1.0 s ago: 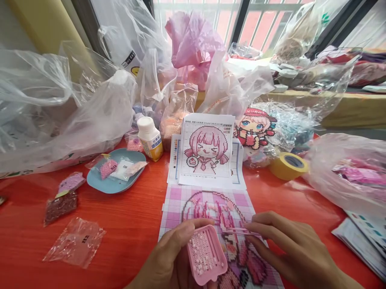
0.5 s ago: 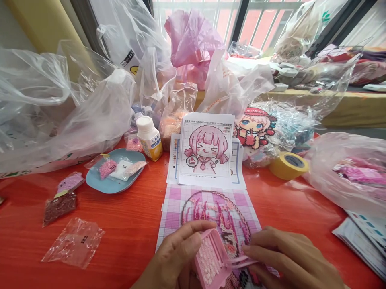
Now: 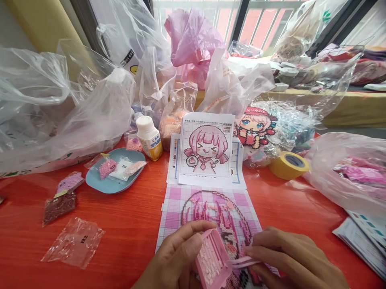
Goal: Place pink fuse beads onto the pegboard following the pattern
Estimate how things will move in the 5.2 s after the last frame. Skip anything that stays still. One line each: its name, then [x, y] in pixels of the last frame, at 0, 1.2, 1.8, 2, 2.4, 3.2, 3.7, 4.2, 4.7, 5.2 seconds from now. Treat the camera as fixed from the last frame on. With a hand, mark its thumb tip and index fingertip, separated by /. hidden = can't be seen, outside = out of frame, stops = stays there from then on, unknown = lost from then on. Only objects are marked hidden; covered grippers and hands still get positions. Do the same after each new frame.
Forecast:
pink bead sorting tray: [213, 259] [193, 261] [192, 263] [192, 263] [192, 262] [192, 262] [192, 262] [193, 262] [210, 255] [211, 258]
pink tweezers: [246, 261] [242, 231] [243, 231] [242, 232] [242, 233] [242, 232] [242, 232] [242, 232] [245, 253] [244, 257]
left hand: [205, 232]/[216, 228] [188, 216]/[215, 245] [188, 215]/[215, 249] [184, 217]/[212, 252] [185, 217]/[214, 251] [185, 216]/[218, 247] [184, 216]/[218, 247] [187, 214]/[217, 246] [196, 221]/[215, 227] [200, 227]/[214, 227]
right hand: [260, 261]/[251, 255] [250, 234]/[245, 231] [250, 233]/[245, 229] [249, 236]/[243, 230] [249, 235]/[244, 231] [249, 235]/[243, 231] [249, 236]/[244, 231] [249, 236]/[244, 231] [258, 252]/[251, 246] [256, 249]/[246, 251]

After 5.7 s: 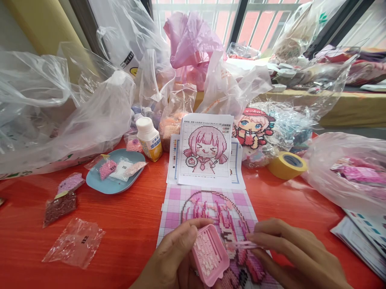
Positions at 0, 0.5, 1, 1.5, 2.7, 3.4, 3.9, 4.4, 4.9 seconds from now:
pink bead sorting tray: [209, 254] [197, 250] [197, 252] [198, 252] [213, 256] [212, 255] [213, 256] [202, 247] [197, 245]
pink tweezers: [247, 245] [242, 230] [242, 230] [242, 231] [243, 255] [242, 256] [242, 257] [252, 236] [243, 239]
left hand: [197, 223]/[214, 227] [183, 213]/[208, 221] [183, 213]/[203, 220] [184, 215]/[205, 224] [199, 227]/[219, 221] [199, 227]/[217, 219] [201, 230]/[218, 221] [186, 217]/[206, 218] [182, 212]/[201, 218]
right hand: [260, 244]/[252, 241] [251, 234]/[246, 232] [248, 235]/[243, 231] [249, 235]/[244, 232] [261, 254]/[247, 249] [258, 252]/[247, 251] [260, 255]/[246, 251] [261, 239]/[254, 234] [247, 241]/[244, 238]

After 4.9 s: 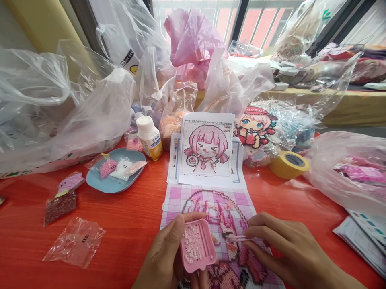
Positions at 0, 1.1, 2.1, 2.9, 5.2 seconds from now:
pink bead sorting tray: [198, 245] [181, 226] [113, 285] outside outside
pink tweezers: [245, 238] [258, 210] [279, 250] [280, 256] outside
left hand: [183, 211]/[202, 218] [168, 202]/[188, 201] [92, 271]/[118, 245] outside/[115, 273] outside
right hand: [249, 241]/[246, 238] [257, 214]/[259, 219] [295, 276]/[267, 254] [297, 281]/[270, 259] outside

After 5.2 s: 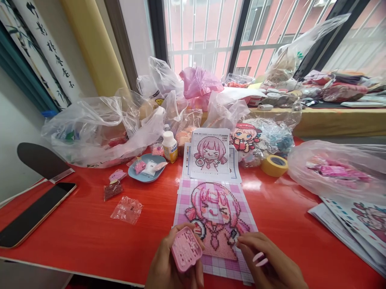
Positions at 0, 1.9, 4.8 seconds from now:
pink bead sorting tray: [186, 248] [186, 248] [176, 248]
left hand: [179, 228]/[196, 228] [172, 228]/[191, 224] [162, 229]/[179, 221]

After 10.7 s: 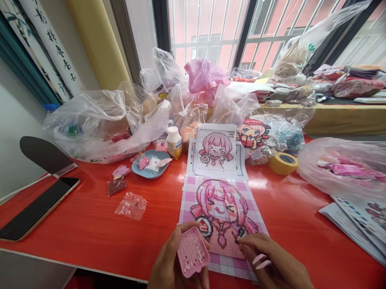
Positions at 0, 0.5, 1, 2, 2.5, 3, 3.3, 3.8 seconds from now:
pink bead sorting tray: [193, 251] [195, 251] [196, 239] [204, 205] [204, 203] [204, 207] [203, 203] [203, 198]
pink tweezers: [256, 257] [256, 257] [248, 247] [222, 194] [219, 193] [220, 193] [239, 188] [239, 198]
left hand: [178, 224]/[197, 223] [182, 226]/[199, 224] [183, 213]/[205, 214] [198, 184]/[214, 194] [199, 184]/[215, 193] [197, 185]/[214, 197] [195, 184]/[211, 194] [196, 184]/[211, 185]
right hand: [245, 250]/[241, 247] [244, 251]/[241, 246] [244, 255]/[238, 232] [229, 196]/[223, 193] [224, 191]/[220, 192] [227, 193]/[223, 193] [243, 189]/[240, 189] [248, 198]/[242, 198]

